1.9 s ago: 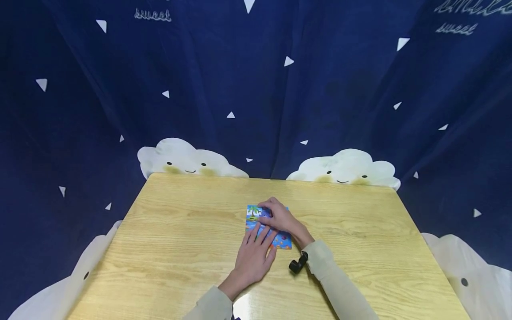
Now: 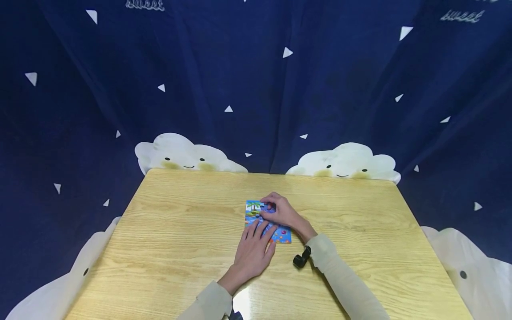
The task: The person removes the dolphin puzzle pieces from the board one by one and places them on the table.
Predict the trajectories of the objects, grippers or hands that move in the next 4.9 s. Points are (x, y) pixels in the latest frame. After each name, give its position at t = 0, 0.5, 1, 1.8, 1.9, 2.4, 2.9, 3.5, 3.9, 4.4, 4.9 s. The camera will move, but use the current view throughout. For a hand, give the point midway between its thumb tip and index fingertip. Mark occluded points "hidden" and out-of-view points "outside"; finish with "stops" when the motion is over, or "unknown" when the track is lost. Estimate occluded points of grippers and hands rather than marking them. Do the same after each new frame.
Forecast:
palm tree puzzle piece: (255, 208) (259, 206) (274, 203) (297, 200) (297, 201) (300, 201) stops
right hand: (262, 208) (266, 206) (280, 204) (301, 202) (302, 202) (304, 202) (306, 200) (307, 199) (307, 199) (308, 196) (293, 201)

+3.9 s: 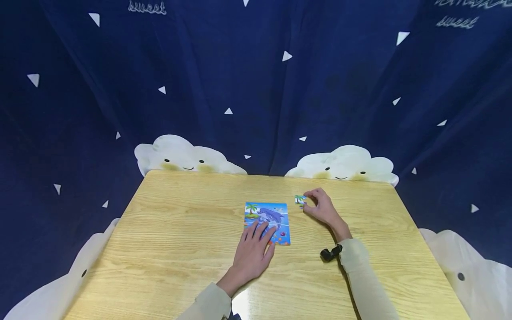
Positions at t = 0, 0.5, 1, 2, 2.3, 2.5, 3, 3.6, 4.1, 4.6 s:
right hand: (306, 201) (307, 197) (292, 202) (272, 211) stops

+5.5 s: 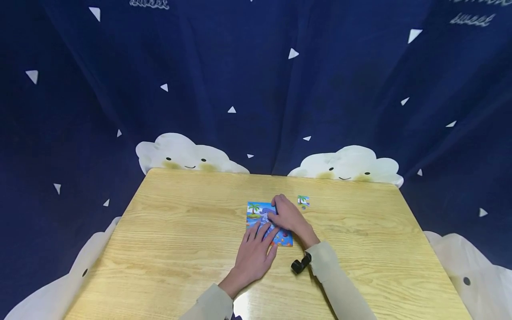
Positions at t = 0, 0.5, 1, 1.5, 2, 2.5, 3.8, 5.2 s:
purple dolphin puzzle piece: (268, 210) (267, 210) (269, 209) (269, 210) (269, 209) (268, 210) (270, 209) (287, 207)
right hand: (273, 209) (275, 206) (274, 208) (273, 210) (272, 211) (275, 207) (273, 210) (291, 206)

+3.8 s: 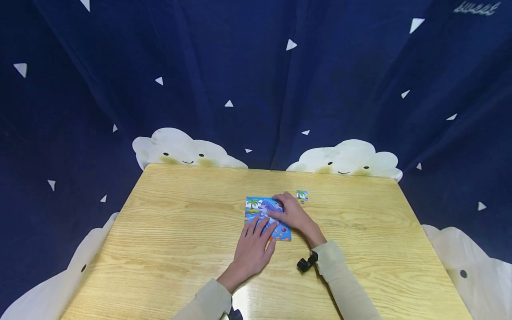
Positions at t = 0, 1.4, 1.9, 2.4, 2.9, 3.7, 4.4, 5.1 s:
purple dolphin puzzle piece: (269, 204) (286, 202) (301, 198) (315, 196) (318, 196) stops
right hand: (272, 206) (289, 201) (305, 199) (319, 196) (322, 197) (323, 198) (324, 197) (305, 199)

